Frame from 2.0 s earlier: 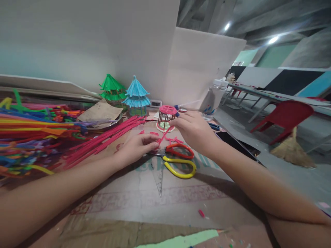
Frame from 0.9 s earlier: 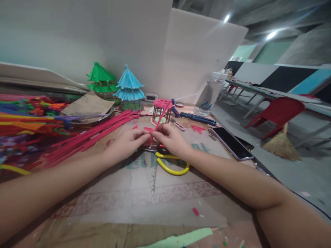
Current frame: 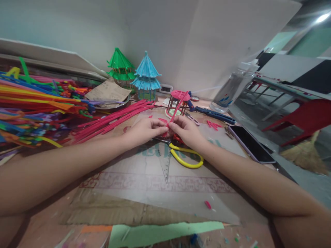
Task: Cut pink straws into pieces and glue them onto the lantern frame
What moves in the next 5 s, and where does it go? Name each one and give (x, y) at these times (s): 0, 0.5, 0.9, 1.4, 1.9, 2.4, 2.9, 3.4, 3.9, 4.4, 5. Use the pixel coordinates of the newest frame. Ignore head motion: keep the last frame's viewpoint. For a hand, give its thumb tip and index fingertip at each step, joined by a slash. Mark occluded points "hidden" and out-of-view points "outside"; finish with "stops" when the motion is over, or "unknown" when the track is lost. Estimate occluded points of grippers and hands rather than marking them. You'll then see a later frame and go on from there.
long pink fuzzy straw: (177, 110) (177, 108) (176, 109) (176, 109) (174, 109) (167, 103) (168, 103) (164, 101) stops
left hand: (170, 129)/(168, 133) (170, 131)/(169, 135) (170, 129)/(168, 136) (170, 129)/(168, 135) (170, 132)/(168, 135) (169, 126)/(167, 128) (171, 126)/(167, 129) (170, 124)/(168, 128) stops
right hand: (167, 124)/(171, 127) (166, 126)/(171, 128) (166, 125)/(169, 127) (166, 125)/(170, 127) (165, 126)/(169, 128) (165, 127)/(166, 131) (164, 131)/(165, 137) (164, 130)/(166, 137) (164, 131)/(164, 137) (164, 129)/(165, 137) (164, 130)/(165, 134)

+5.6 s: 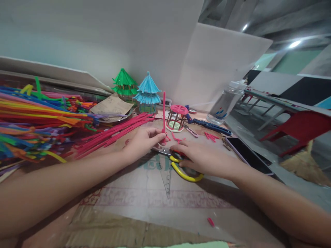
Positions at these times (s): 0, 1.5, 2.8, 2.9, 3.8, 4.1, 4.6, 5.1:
scissors with yellow and red handles: (177, 161) (207, 139) (201, 146) (201, 146) (201, 146) (200, 146) (200, 143) (180, 162)
long pink fuzzy straw: (164, 113) (165, 114) (173, 117) (173, 116) (173, 116) (171, 118) (163, 124) (163, 124)
short pink straw piece: hidden hidden hidden hidden hidden (167, 136) (165, 133) (162, 128)
right hand: (183, 164)/(170, 152) (194, 145)/(193, 134) (197, 157)/(190, 148) (196, 157)/(191, 148) (191, 155)/(191, 147) (190, 152)/(189, 149) (188, 146)/(192, 147) (182, 164)/(175, 154)

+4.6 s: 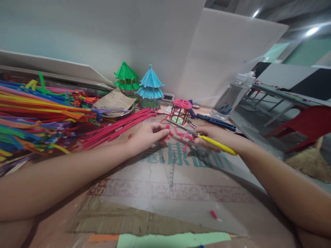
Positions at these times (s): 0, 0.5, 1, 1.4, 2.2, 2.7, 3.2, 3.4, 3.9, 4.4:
scissors with yellow and red handles: (203, 138) (182, 157) (185, 159) stops
long pink fuzzy straw: (165, 119) (165, 119) (165, 119) (165, 119) hidden hidden hidden (176, 119) (175, 115) (180, 122)
short pink straw piece: (168, 127) (165, 123) (175, 138) (170, 132) (170, 128) (170, 130) (170, 129) (170, 129) (169, 128) (172, 132)
left hand: (171, 130)/(169, 135) (169, 126)/(165, 131) (177, 142)/(176, 146) (174, 135)/(170, 139) (173, 132)/(172, 135) stops
right hand: (191, 141)/(195, 142) (184, 159)/(178, 149) (173, 148)/(175, 152) (213, 132)/(216, 138) (173, 134)/(166, 120) (166, 135)/(163, 124) (171, 125)/(164, 111) (176, 130)/(168, 123) (175, 131)/(174, 126) (174, 129)/(177, 132)

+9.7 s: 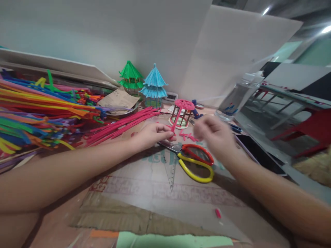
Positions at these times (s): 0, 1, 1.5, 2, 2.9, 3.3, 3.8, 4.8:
scissors with yellow and red handles: (188, 158) (188, 158) (187, 158) (206, 129) (206, 139) stops
long pink fuzzy straw: (177, 118) (180, 120) (178, 116) (183, 93) (188, 106) stops
left hand: (177, 135)/(175, 137) (178, 135)/(175, 138) (176, 131)/(173, 134) (177, 116)/(172, 119) (172, 127)/(171, 127) (170, 128)/(172, 128) (171, 127)/(172, 127) (168, 127)/(179, 125)

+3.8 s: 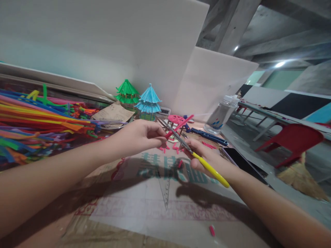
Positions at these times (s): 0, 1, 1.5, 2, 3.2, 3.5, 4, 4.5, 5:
scissors with yellow and red handles: (195, 155) (196, 155) (196, 154) (196, 154) (196, 155) (196, 155) (191, 157) (189, 154) (174, 178)
short pink straw piece: hidden hidden hidden hidden hidden hidden (164, 137) (161, 135) (152, 114)
left hand: (166, 143)/(167, 143) (163, 143)/(172, 140) (163, 143)/(171, 141) (165, 143)/(171, 141) (164, 144)/(170, 141) (162, 144)/(172, 141) (164, 143)/(165, 147) (160, 141)/(161, 144) (154, 118)/(152, 122)
right hand: (184, 163)/(179, 149) (188, 165)/(179, 151) (187, 165)/(178, 149) (188, 166)/(178, 149) (192, 170)/(177, 146) (189, 167)/(177, 149) (184, 161)/(178, 157) (183, 162)/(175, 153) (174, 190)/(167, 165)

